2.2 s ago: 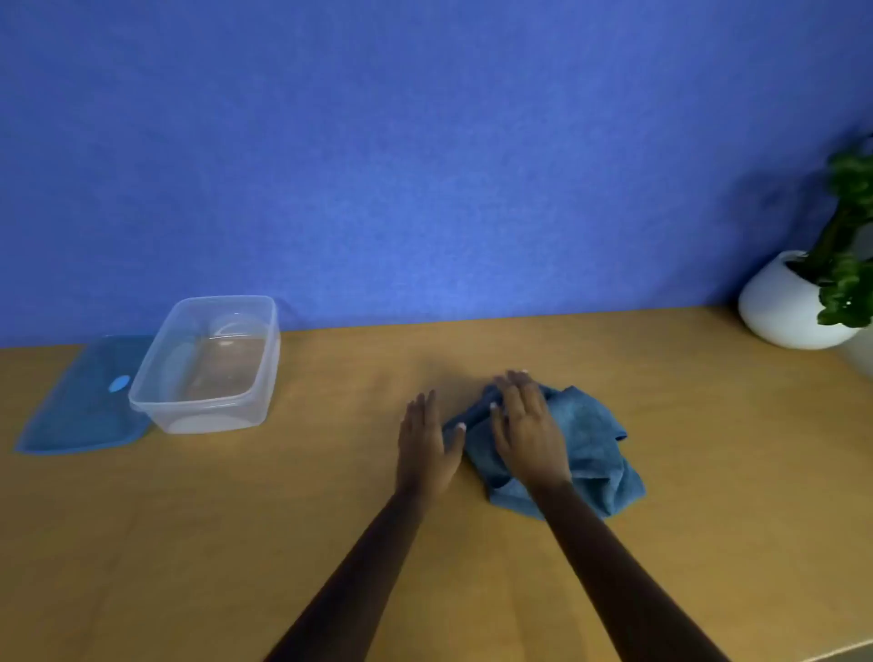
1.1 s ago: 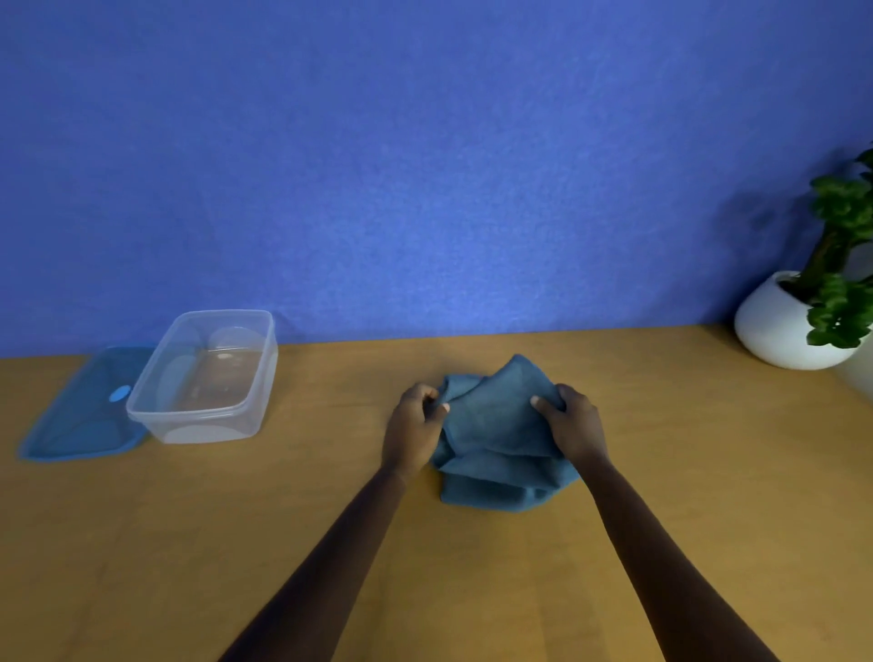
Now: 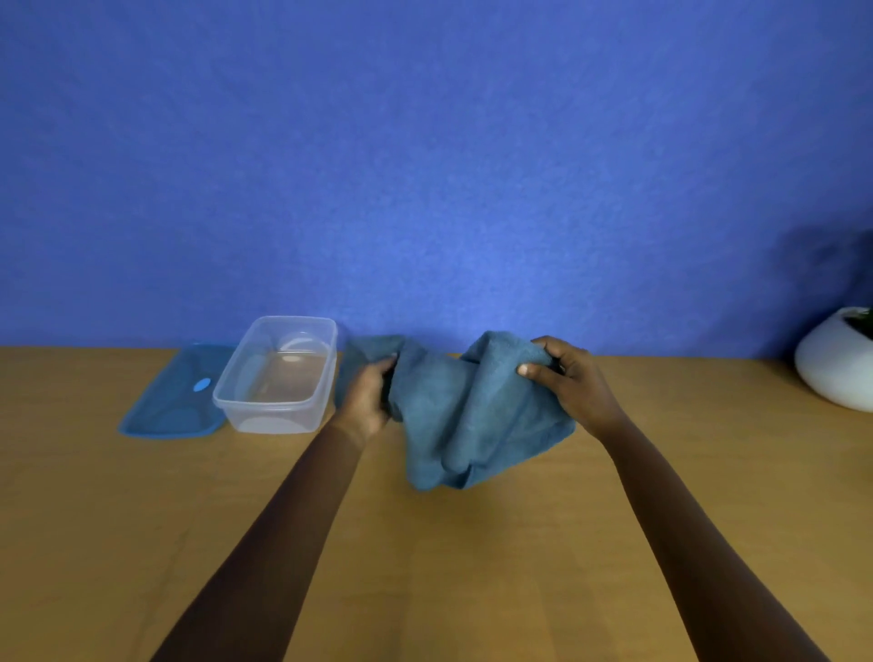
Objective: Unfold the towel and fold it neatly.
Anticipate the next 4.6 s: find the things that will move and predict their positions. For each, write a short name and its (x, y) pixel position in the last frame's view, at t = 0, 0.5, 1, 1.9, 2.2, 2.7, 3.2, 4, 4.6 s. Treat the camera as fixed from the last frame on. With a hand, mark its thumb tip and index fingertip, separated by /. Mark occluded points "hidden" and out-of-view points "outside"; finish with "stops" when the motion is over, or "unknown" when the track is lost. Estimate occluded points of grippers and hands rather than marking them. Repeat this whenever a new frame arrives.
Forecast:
blue towel: (461, 407) (425, 458) (415, 462) (479, 445) (457, 422) (453, 372) (444, 394) (438, 370) (478, 381)
left hand: (400, 355)/(419, 362) (451, 344)/(455, 356) (473, 365)/(464, 364) (364, 285)/(343, 288) (351, 245)/(328, 255) (434, 147)/(418, 168) (495, 187)/(473, 194) (440, 241)/(430, 247) (504, 205)/(499, 207)
right hand: (516, 363)/(519, 363) (503, 369)/(497, 332) (469, 373)/(462, 344) (588, 265)/(606, 250) (612, 249)/(617, 242) (569, 189)/(569, 192) (494, 165)/(524, 205) (549, 197)/(553, 189) (490, 229)/(512, 245)

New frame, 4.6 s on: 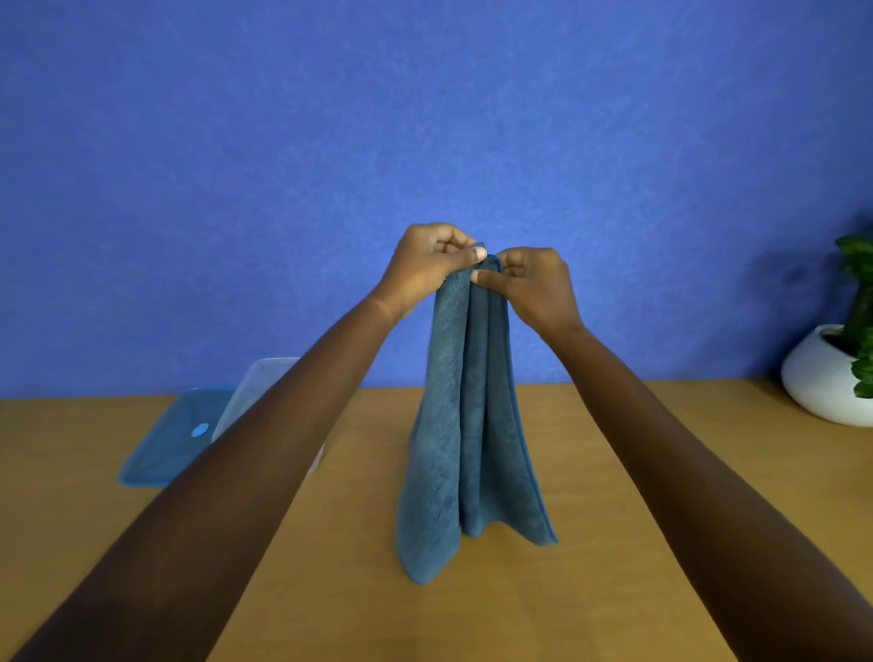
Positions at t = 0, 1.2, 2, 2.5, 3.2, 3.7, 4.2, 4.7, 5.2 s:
blue towel: (467, 416) (491, 357) (424, 448) (424, 423) (415, 443) (416, 425) (461, 402) (479, 366) (439, 345)
left hand: (484, 251)/(479, 252) (315, 326)/(322, 330) (402, 292)/(420, 279) (427, 290)/(434, 281) (445, 276)/(457, 267) (437, 282)/(447, 270) (438, 311)/(428, 300) (374, 308)/(354, 326) (322, 199)/(313, 192)
right hand: (472, 272)/(494, 285) (554, 215)/(564, 217) (433, 327)/(427, 323) (452, 278)/(449, 279) (450, 285)/(452, 272) (445, 295)/(459, 291) (470, 246)/(472, 259) (563, 193)/(576, 206) (589, 218)/(601, 232)

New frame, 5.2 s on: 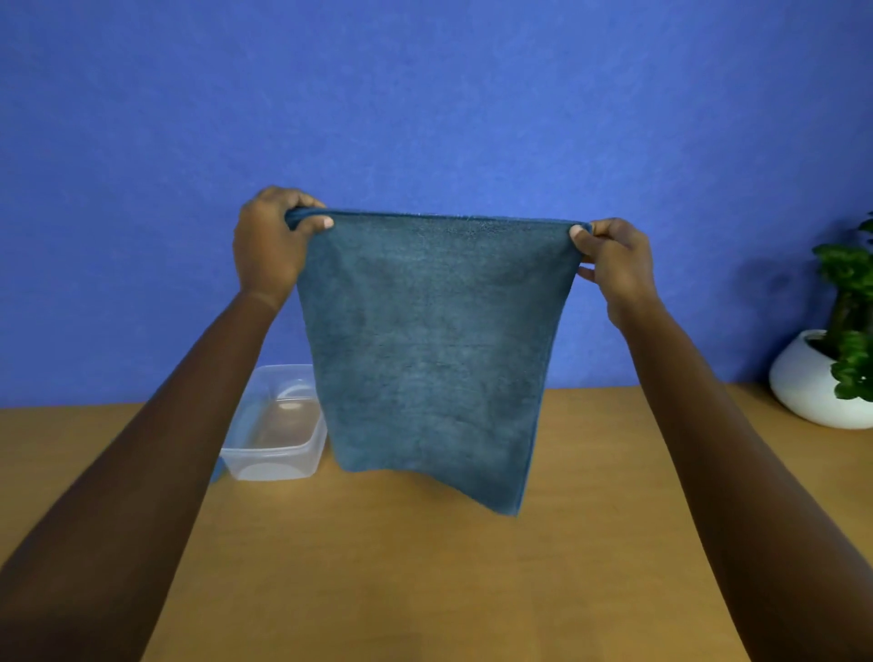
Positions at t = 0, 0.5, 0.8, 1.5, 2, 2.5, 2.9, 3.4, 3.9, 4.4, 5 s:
blue towel: (434, 348) (433, 357) (433, 381) (431, 348) (431, 509) (427, 523) (430, 505) (431, 510) (430, 506) (431, 510) (432, 496)
left hand: (323, 211)/(316, 205) (313, 225)/(299, 220) (323, 264)/(320, 253) (320, 286)/(313, 278) (312, 485)/(320, 477) (327, 486)/(329, 480) (343, 444)/(345, 444) (360, 469)/(351, 452) (355, 473)/(352, 456) (347, 472)/(336, 457) (355, 444)/(359, 446)
right hand: (573, 228)/(583, 241) (560, 227)/(571, 238) (546, 259)/(550, 264) (553, 283)/(556, 282) (562, 461)/(561, 455) (517, 460)/(517, 462) (503, 440)/(506, 445) (518, 452)/(518, 468) (493, 450)/(493, 449) (515, 459)/(518, 460) (514, 455)/(518, 458)

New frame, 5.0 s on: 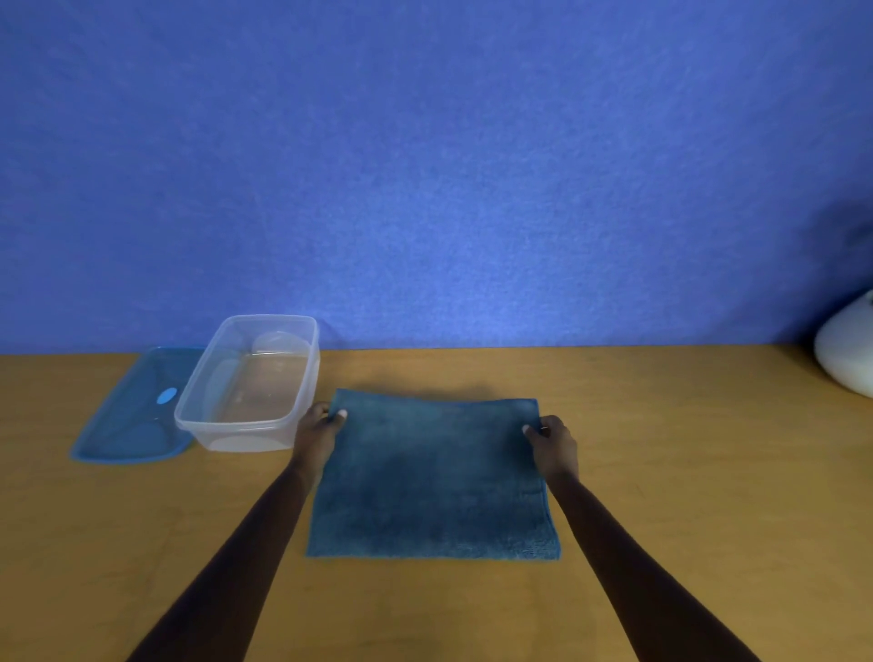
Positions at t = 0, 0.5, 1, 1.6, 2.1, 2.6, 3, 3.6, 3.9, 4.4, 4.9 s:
blue towel: (434, 476) (442, 483) (444, 481) (443, 478) (443, 478) (443, 478) (443, 478) (442, 478) (426, 476) (396, 471) (388, 474)
left hand: (344, 414)/(349, 414) (342, 449)/(332, 451) (334, 459)/(329, 474) (368, 486)/(340, 460) (430, 492)/(408, 473) (395, 508)/(381, 520) (346, 513)/(331, 477) (338, 482)/(336, 496) (334, 481)/(340, 500) (342, 489)/(343, 496) (330, 490)/(329, 493)
right hand: (528, 428)/(532, 431) (533, 448)/(549, 444) (522, 446)/(535, 449) (535, 478)/(555, 457) (445, 502)/(449, 467) (479, 508)/(491, 464) (533, 491)/(565, 469) (527, 479)/(535, 481) (483, 439)/(477, 432) (355, 471)/(372, 440) (333, 486)/(356, 453)

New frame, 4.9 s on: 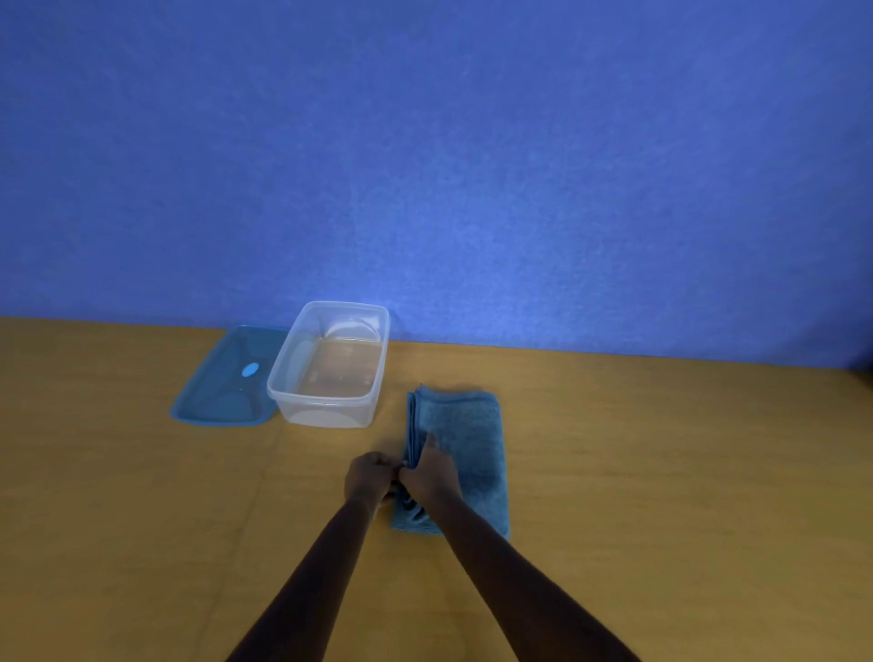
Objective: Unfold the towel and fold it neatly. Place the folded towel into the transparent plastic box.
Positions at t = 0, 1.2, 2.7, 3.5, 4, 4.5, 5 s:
blue towel: (456, 460) (450, 460) (591, 452) (610, 478) stops
transparent plastic box: (333, 363) (333, 363) (333, 363) (333, 363) (333, 363) (332, 364) (423, 363)
left hand: (399, 470)/(400, 471) (433, 473)/(419, 436) (555, 457)/(552, 444) (492, 421)/(487, 403) (317, 369)/(294, 344) (277, 394)/(279, 401) (372, 394)/(380, 394)
right hand: (405, 465)/(424, 438) (455, 475)/(477, 438) (634, 445)/(635, 435) (617, 438)/(638, 422) (433, 376)/(451, 364) (367, 391)/(373, 391) (464, 396)/(462, 396)

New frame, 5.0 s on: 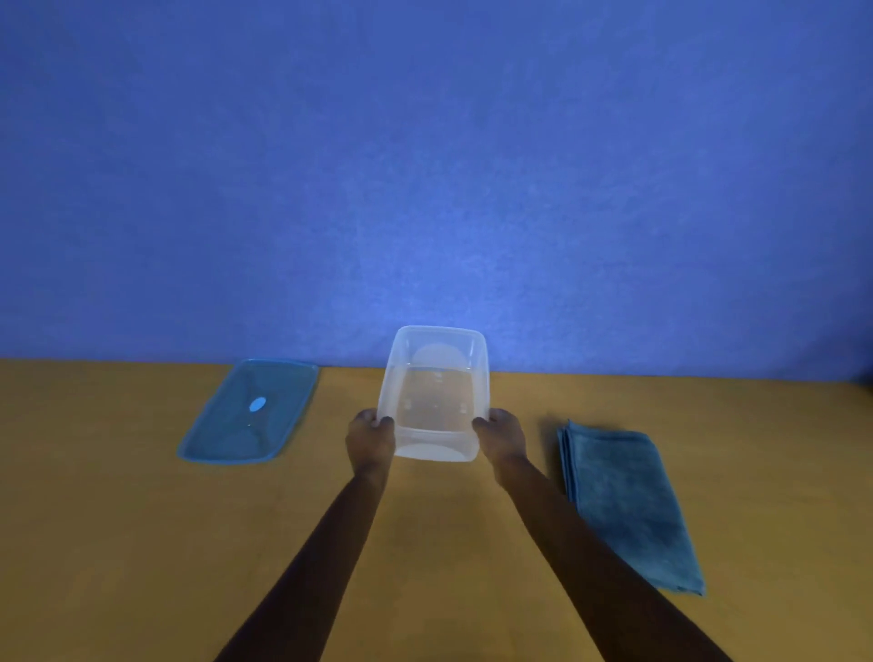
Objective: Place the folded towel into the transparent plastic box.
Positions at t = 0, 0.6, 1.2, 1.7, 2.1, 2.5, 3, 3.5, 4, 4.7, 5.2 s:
blue towel: (625, 502) (625, 502) (625, 502) (625, 502) (629, 506) (647, 492) (580, 405) (496, 415) (495, 415) (492, 425) (486, 424)
transparent plastic box: (435, 393) (487, 428) (495, 434) stops
left hand: (385, 427)/(393, 426) (440, 462)/(437, 457) (488, 438)/(452, 413) (631, 510)/(620, 464) (599, 507)/(565, 490) (618, 481)/(600, 477) (543, 391)/(529, 397) (459, 409)/(447, 415) (458, 410)/(441, 401) (482, 434)/(479, 394) (482, 464)/(468, 419)
right hand: (478, 425)/(475, 425) (535, 459)/(526, 456) (586, 450)/(583, 443) (657, 498)/(674, 481) (668, 511)/(680, 513) (684, 488)/(683, 483) (620, 402)/(620, 399) (537, 409)/(537, 403) (530, 411)/(542, 395) (515, 427)/(511, 404) (493, 460)/(503, 420)

